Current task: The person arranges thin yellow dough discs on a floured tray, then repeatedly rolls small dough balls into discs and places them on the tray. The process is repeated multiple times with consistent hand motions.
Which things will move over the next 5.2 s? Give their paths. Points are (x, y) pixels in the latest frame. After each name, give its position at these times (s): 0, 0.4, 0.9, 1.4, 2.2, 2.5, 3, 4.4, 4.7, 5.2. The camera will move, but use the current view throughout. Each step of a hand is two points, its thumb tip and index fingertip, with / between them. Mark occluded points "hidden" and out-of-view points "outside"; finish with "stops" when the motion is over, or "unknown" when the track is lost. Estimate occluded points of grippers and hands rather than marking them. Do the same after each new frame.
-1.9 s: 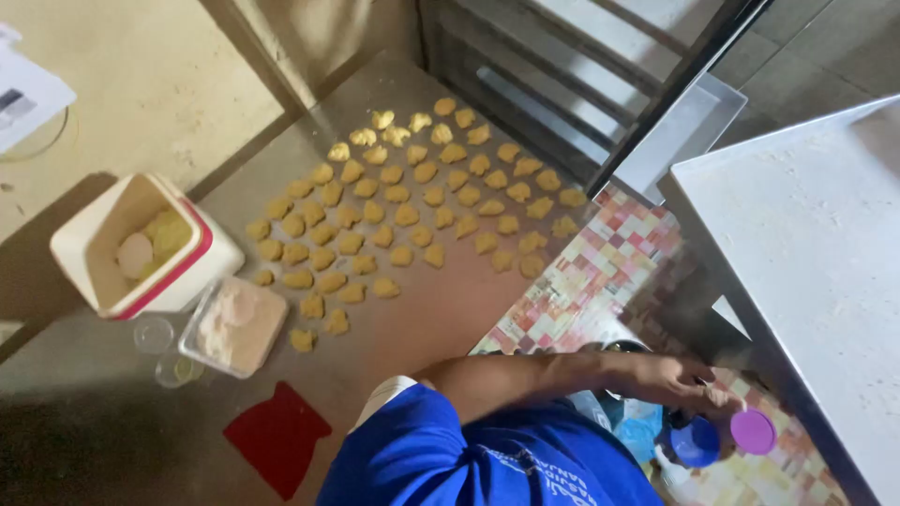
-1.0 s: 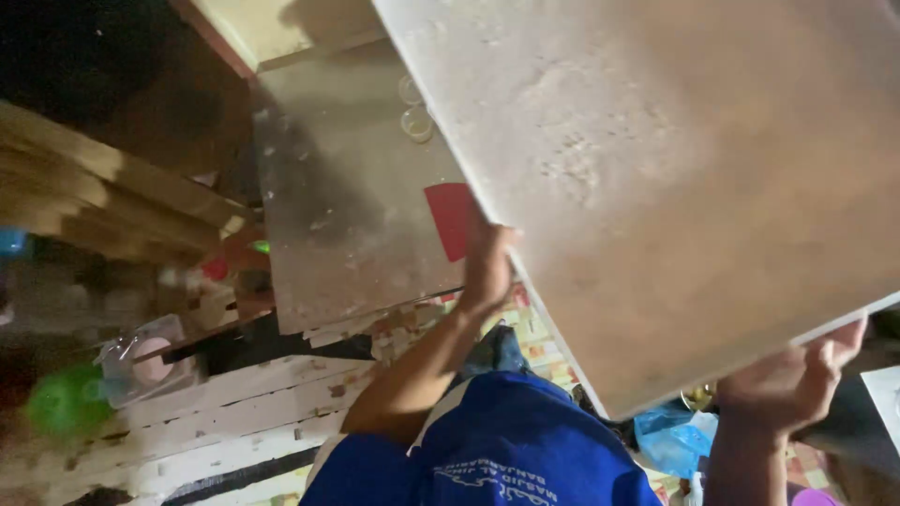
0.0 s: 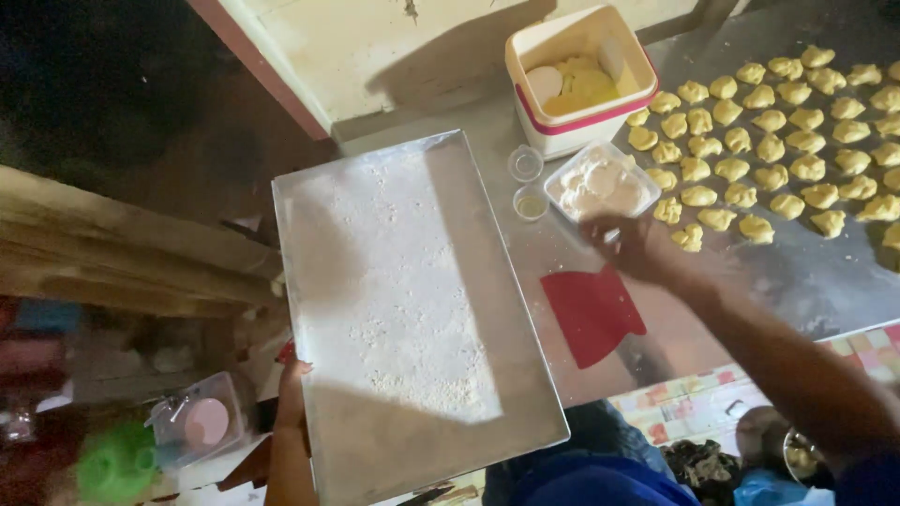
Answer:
floured metal tray: (408, 316) (414, 317) (421, 298) (424, 279) stops
stack of yellow discs: (584, 82) (584, 82) (570, 81) (589, 47) (423, 283) (397, 310) (378, 292) (351, 330) (340, 324) (325, 304)
thin yellow disc: hidden hidden hidden hidden hidden hidden (458, 197) (436, 169) (454, 156) (454, 156)
thin yellow disc: hidden hidden hidden hidden hidden hidden (452, 208) (431, 174) (428, 175) (410, 170)
thin yellow disc: hidden hidden hidden hidden hidden hidden (445, 214) (426, 177) (417, 174) (371, 182)
left hand: (307, 365)/(307, 367) (314, 352)/(316, 361) (322, 325)/(301, 319) (396, 292)/(372, 280) (389, 272)/(425, 256) (421, 319)/(426, 302) (395, 289)/(401, 287) (363, 383)/(364, 344) (359, 381)/(356, 338) (347, 312)/(355, 317)
right hand: (585, 233)/(577, 228) (578, 122)/(559, 59) (580, 121)/(571, 78) (600, 64)/(601, 37) (441, 262)/(457, 237) (422, 282)/(435, 260) (478, 210)/(483, 211) (458, 158)/(458, 152) (444, 174)/(453, 165) (393, 240)/(391, 227)

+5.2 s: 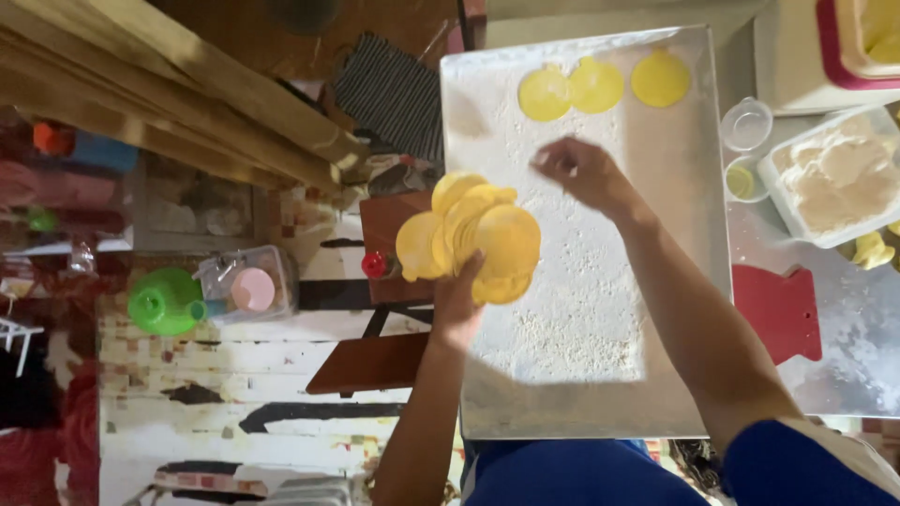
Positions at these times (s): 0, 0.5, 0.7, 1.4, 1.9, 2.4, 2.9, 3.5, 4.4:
stack of yellow discs: (471, 239) (446, 239) (439, 263) (452, 261) (455, 249) (431, 273) (424, 266) (395, 259) (418, 260)
thin yellow disc: hidden (524, 149) (498, 91) (484, 92) stops
thin yellow disc: hidden hidden hidden hidden (497, 242) (510, 146) (498, 209) stops
thin yellow disc: hidden hidden hidden hidden hidden hidden hidden (508, 256) (497, 290)
left hand: (487, 251)/(483, 254) (452, 242)/(450, 241) (456, 323)/(452, 274) (461, 324)/(464, 277) (463, 255)/(457, 245) (445, 281)/(423, 259) (436, 278)/(415, 259) (427, 303)/(409, 262) (447, 310)/(436, 278)
right hand: (547, 172)/(546, 154) (545, 145)/(550, 142) (507, 109)/(528, 107) (536, 111)/(544, 96) (512, 229)/(510, 206) (521, 160)/(534, 152) (517, 207)/(534, 194) (523, 252)/(531, 236) (540, 298)/(542, 283)

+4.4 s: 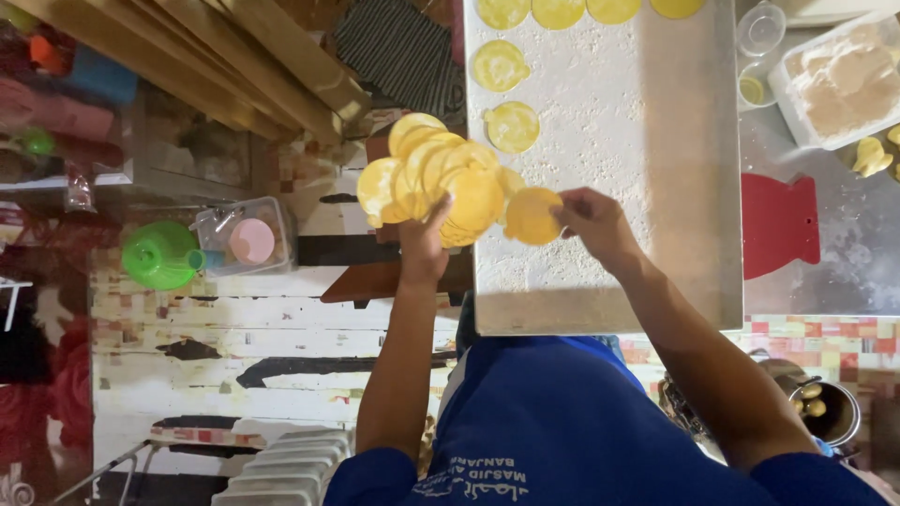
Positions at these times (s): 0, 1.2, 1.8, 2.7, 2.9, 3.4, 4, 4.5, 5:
stack of yellow discs: (432, 180) (460, 164) (497, 155) (469, 136) (464, 142) (458, 154) (457, 159) (462, 168) (461, 167)
thin yellow disc: (534, 215) (507, 271) stops
thin yellow disc: hidden hidden hidden (611, 104) (626, 72) stops
thin yellow disc: hidden hidden (542, 159) (630, 94) (647, 48) (683, 52) (674, 51) (684, 54) (684, 54)
left hand: (459, 233)/(450, 197) (473, 180)/(459, 171) (507, 197)/(512, 156) (486, 148)/(450, 158) (476, 133)/(448, 140) (469, 158)/(459, 154) (470, 166)/(461, 168) (479, 176)/(469, 175) (492, 201)/(480, 173)
right hand: (553, 211)/(554, 200) (582, 82)/(600, 64) (560, 153)/(562, 138) (633, 113)/(649, 99) (658, 64)/(666, 61) (707, 64)/(734, 24) (652, 91)/(653, 51) (582, 124)/(587, 94) (588, 150)/(596, 140)

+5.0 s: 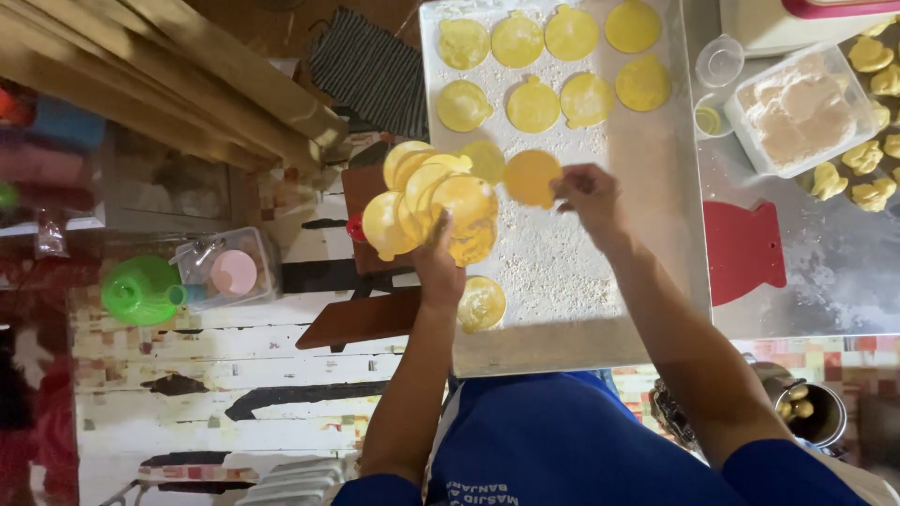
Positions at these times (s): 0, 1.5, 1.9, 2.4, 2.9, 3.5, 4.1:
stack of yellow discs: (430, 204) (439, 225) (445, 223) (463, 223) (450, 200) (483, 196) (459, 203)
thin yellow disc: hidden (482, 254) (525, 271) (542, 307) stops
thin yellow disc: hidden hidden hidden hidden hidden (541, 229) (639, 162)
left hand: (463, 235)/(449, 210) (450, 248)/(439, 228) (456, 248)/(438, 236) (474, 231)/(451, 218) (463, 236)/(457, 211) (486, 212)/(471, 198) (480, 244)/(470, 216)
right hand: (555, 183)/(562, 172) (497, 265)/(511, 238) (544, 280)/(547, 256) (548, 285)/(551, 263) (618, 187)/(624, 176) (563, 228)/(569, 219) (606, 185)/(607, 164)

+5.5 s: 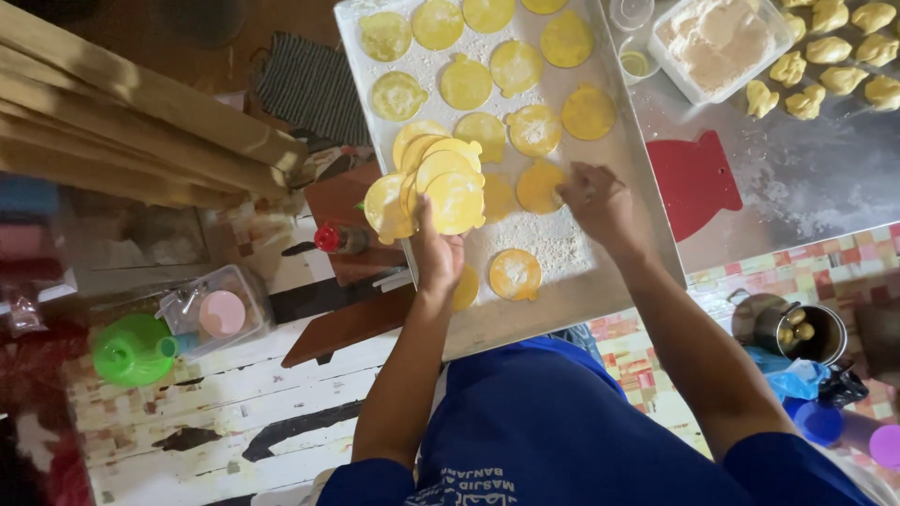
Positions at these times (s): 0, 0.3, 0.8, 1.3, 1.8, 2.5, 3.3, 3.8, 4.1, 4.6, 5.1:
stack of yellow discs: (426, 183) (451, 184) (459, 185) (481, 183) (473, 181) (467, 174) (541, 207) (638, 151) outside outside outside
thin yellow disc: hidden (495, 227) (568, 253) stops
thin yellow disc: hidden hidden hidden (553, 197) (598, 164) stops
pale pink and yellow disc: hidden hidden hidden hidden hidden hidden hidden (471, 197) (456, 203) (441, 212) (421, 217)
left hand: (429, 191)/(436, 184) (468, 214)/(461, 210) (476, 200)/(469, 186) (497, 197)/(496, 192) (494, 203)/(490, 192) (473, 192)/(474, 183) (582, 246)/(559, 243) (502, 212)/(456, 187) (493, 219)/(461, 198) (476, 223)/(436, 206) (428, 220)/(425, 223)
right hand: (562, 189)/(575, 165) (518, 223)/(523, 199) (584, 239)/(593, 223) (574, 208)/(582, 202) (575, 224)/(586, 210) (642, 240)/(653, 225) (571, 219)/(570, 192) (671, 135)/(662, 122) outside (713, 39)/(710, 20) (664, 201)/(653, 189)

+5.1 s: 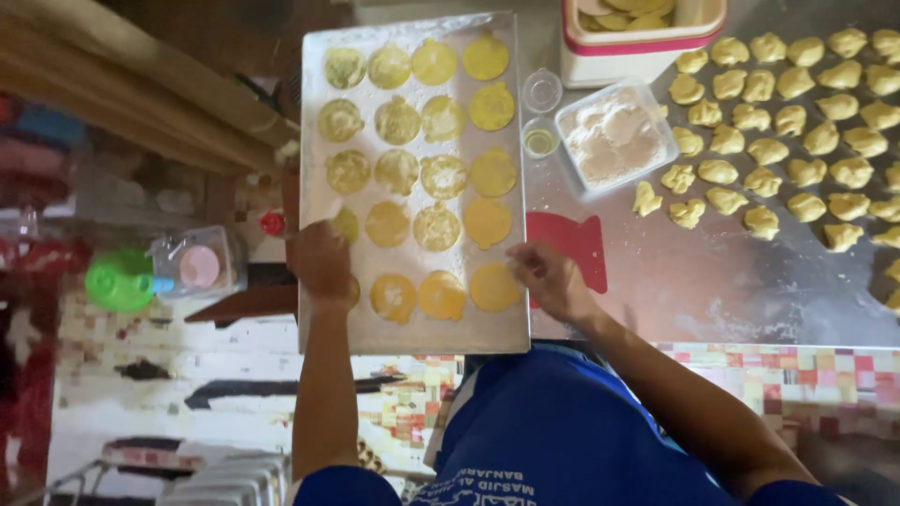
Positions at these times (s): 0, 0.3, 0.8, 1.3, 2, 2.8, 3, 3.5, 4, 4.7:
pale pink and yellow disc: (342, 226) (378, 176) outside (661, 25) (661, 25) (661, 25) (661, 25) (661, 25) hidden hidden
small yellow dough piece: hidden hidden hidden outside (823, 71) outside outside (808, 193) (719, 271) (692, 304)
small yellow dough piece: hidden hidden outside outside (878, 57) outside outside outside outside (790, 307)
left hand: (335, 230)/(330, 232) (366, 201)/(360, 189) outside (836, 80)/(845, 66) (811, 73)/(822, 62) outside outside (785, 189)/(779, 187) (698, 278)/(697, 269) (716, 316)/(717, 283)
right hand: (510, 266)/(506, 254) (477, 315)/(460, 281) (585, 280)/(575, 268) outside (865, 59)/(867, 46) outside outside outside outside (739, 307)/(761, 279)

